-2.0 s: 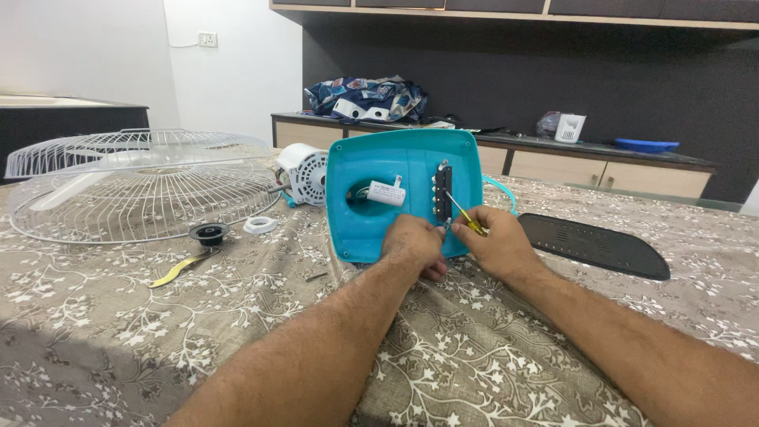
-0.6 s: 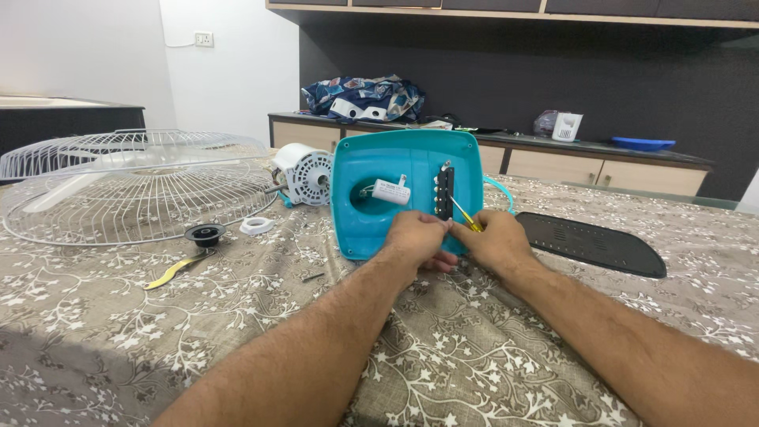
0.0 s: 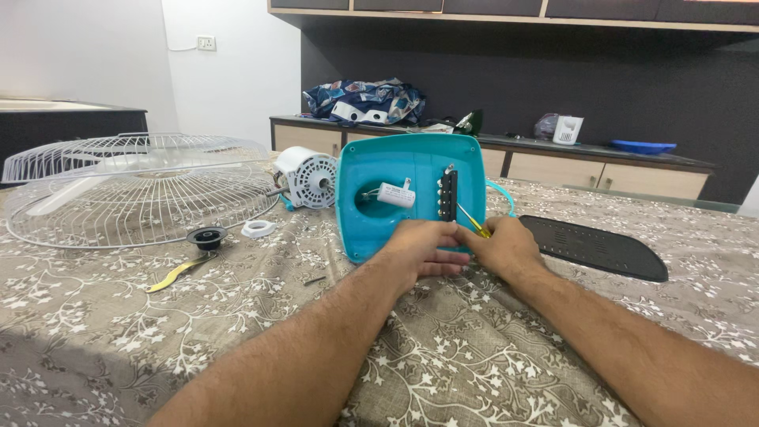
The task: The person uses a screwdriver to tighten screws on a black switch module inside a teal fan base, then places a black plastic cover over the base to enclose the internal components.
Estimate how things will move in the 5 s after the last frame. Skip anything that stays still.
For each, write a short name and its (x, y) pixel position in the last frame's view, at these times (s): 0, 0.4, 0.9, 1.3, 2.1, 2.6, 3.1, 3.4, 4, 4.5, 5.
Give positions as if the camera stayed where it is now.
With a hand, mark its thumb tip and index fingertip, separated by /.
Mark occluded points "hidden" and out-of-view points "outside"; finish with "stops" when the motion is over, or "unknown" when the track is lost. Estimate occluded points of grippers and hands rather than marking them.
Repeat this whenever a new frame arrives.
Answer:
left hand: (452, 226)/(456, 234) (443, 213)/(455, 224) (441, 210)/(450, 221) (444, 208)/(453, 223) (451, 209)/(457, 224) (442, 215)/(445, 227) (447, 220)/(450, 231) (453, 221)/(451, 231) stops
right hand: (455, 232)/(479, 246) (454, 227)/(484, 255) (469, 217)/(488, 247) (484, 234)/(482, 247) (480, 239)/(483, 251) (478, 242)/(490, 245) (486, 234)/(487, 247) (484, 229)/(487, 244) (488, 231)/(489, 243) (487, 237)/(494, 240) (486, 238)/(493, 240)

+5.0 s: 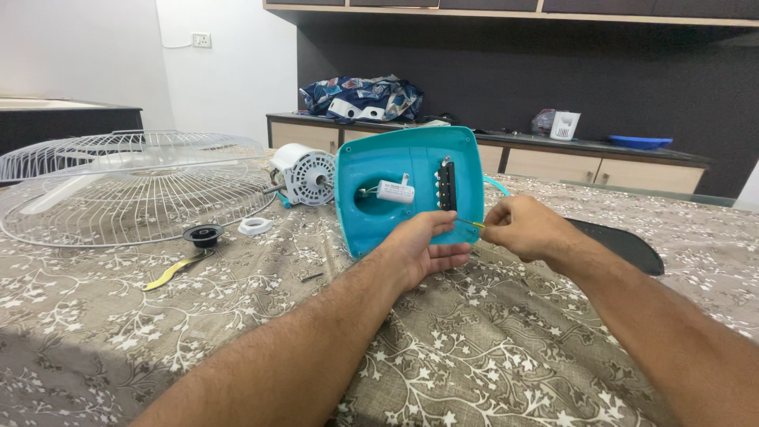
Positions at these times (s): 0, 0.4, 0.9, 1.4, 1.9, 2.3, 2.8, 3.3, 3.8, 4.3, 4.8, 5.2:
left hand: (452, 213)/(451, 224) (451, 213)/(450, 223) (452, 215)/(454, 225) (453, 216)/(457, 222) (445, 199)/(440, 198) (432, 168)/(411, 126) (419, 173)/(405, 126) (417, 174)/(405, 128) (411, 173)/(404, 127) stops

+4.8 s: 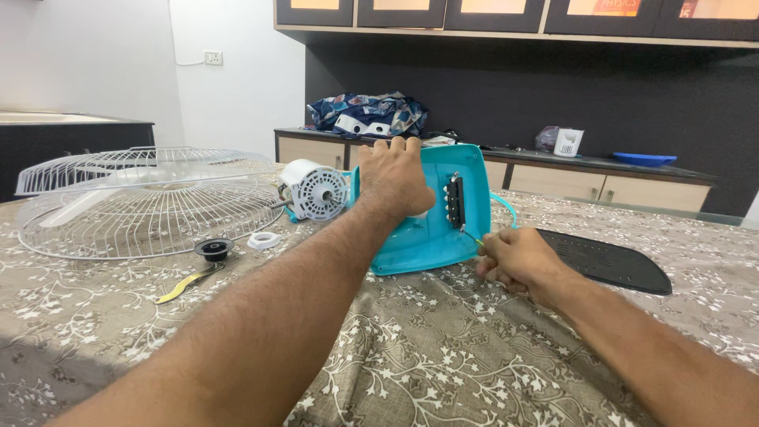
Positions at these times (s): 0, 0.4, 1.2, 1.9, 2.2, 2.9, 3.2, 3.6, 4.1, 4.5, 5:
yellow-handled screwdriver: (478, 242) (478, 237) (483, 239) (477, 240) (487, 251) (478, 238) (478, 242) (477, 244) (475, 241) (474, 240) (513, 237)
left hand: (416, 193)/(410, 146) (415, 194)/(411, 146) (418, 198)/(414, 145) (423, 199)/(415, 146) (423, 199)/(415, 146) (469, 193)/(447, 149) (468, 206)/(452, 152) (467, 206)/(451, 155) (464, 205)/(449, 153) (449, 168)/(434, 128) (371, 207)/(357, 195)
right hand: (488, 241)/(483, 257) (484, 249)/(493, 248) (480, 247)/(490, 245) (484, 245)/(484, 256) (487, 239)/(477, 248) (480, 249)/(479, 249) (486, 251)/(490, 247) (482, 251)/(485, 254) (481, 248)/(483, 255) (478, 246)/(483, 254) (496, 242)/(504, 244)

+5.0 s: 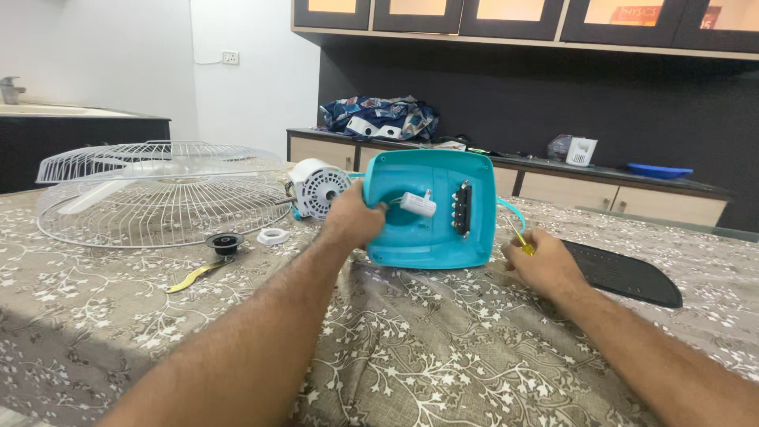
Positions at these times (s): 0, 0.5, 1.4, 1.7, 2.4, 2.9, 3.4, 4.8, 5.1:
teal fan base: (429, 209) (418, 208) (423, 207) (422, 209) (421, 210) (421, 209) (424, 209) (413, 210) (413, 210)
yellow-handled screwdriver: (524, 243) (540, 253) (532, 242) (526, 231) (608, 258) (634, 260) outside (589, 210) (610, 228)
black plastic vented cover: (613, 273) (613, 273) (613, 273) (577, 266) (570, 282) (571, 283) (654, 212) (500, 187) (535, 185)
left hand: (384, 208)/(370, 196) (368, 217)/(356, 209) (377, 222)/(361, 209) (375, 223)/(361, 210) (373, 223)/(363, 213) (374, 223)/(363, 214) (377, 225)/(364, 215) (347, 160)/(332, 158) (350, 223)/(337, 218)
right hand: (507, 248)/(515, 250) (536, 263)/(544, 260) (528, 257)/(543, 258) (520, 244)/(537, 244) (590, 280)/(620, 277) (636, 280)/(649, 278) (702, 178)/(699, 194) (564, 219)/(572, 217) (585, 230)/(597, 231)

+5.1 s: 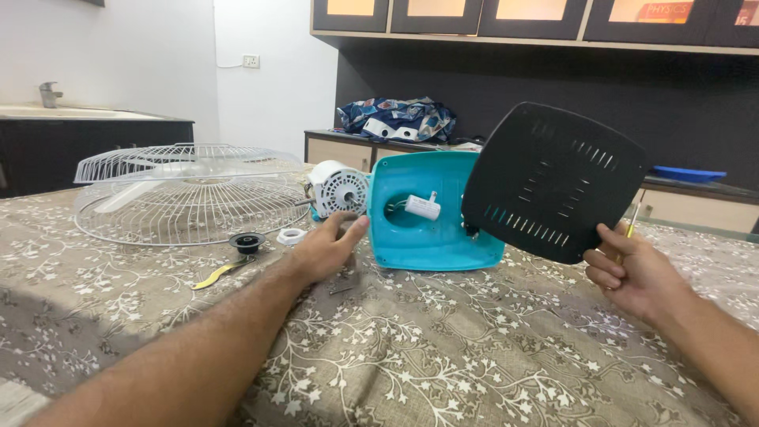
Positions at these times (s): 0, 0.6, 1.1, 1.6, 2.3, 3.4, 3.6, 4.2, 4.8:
teal fan base: (435, 211) (435, 211) (384, 206) (395, 255) (440, 209) (443, 207) (443, 207) (437, 207) (438, 212)
yellow-handled screwdriver: (630, 228) (640, 219) (540, 198) (541, 209) hidden hidden (688, 214) (453, 201) (454, 197)
black plastic vented cover: (554, 183) (561, 184) (447, 209) (445, 201) (548, 174) (565, 243) (546, 253) stops
left hand: (364, 221)/(350, 216) (353, 207)/(342, 225) (374, 178)/(362, 170) (390, 190)/(368, 166) (379, 192)/(369, 171) (386, 195)/(360, 166) (430, 185)/(418, 137) (427, 214)/(429, 146) (421, 181)/(426, 147)
right hand: (604, 230)/(617, 231) (612, 218)/(622, 215) (515, 203)/(518, 205) (513, 211)/(526, 217) (595, 218)/(602, 226) (628, 241)/(632, 251) (662, 223)/(703, 236) (457, 207)/(456, 220) (457, 196)/(455, 222)

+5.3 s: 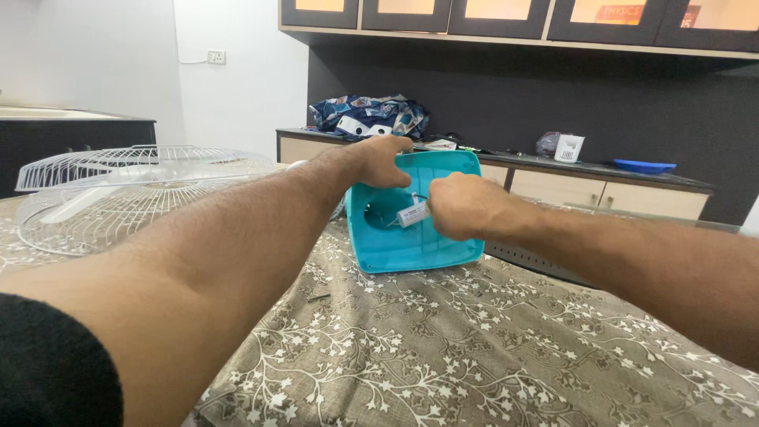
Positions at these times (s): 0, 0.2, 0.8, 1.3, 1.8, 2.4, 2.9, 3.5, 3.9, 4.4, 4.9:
teal fan base: (415, 212) (415, 211) (419, 211) (416, 212) (413, 211) (423, 220) (410, 201) (393, 225) (397, 226) stops
yellow-handled screwdriver: (425, 198) (427, 198) (428, 199) (427, 197) (425, 196) (481, 237) (473, 235) (482, 266) (481, 262) stops
left hand: (400, 185)/(408, 149) (408, 202)/(410, 147) (408, 207)/(409, 149) (408, 206)/(409, 148) (406, 205)/(406, 148) (465, 216)/(445, 155) (451, 189)/(427, 129) (437, 228)/(436, 159) (443, 226)/(433, 163) stops
right hand: (438, 210)/(447, 214) (432, 199)/(442, 218) (433, 204)/(451, 194) (431, 202)/(442, 208) (425, 199)/(442, 213) (486, 244)/(492, 247) (483, 245)/(484, 247) (471, 272)/(479, 267) stops

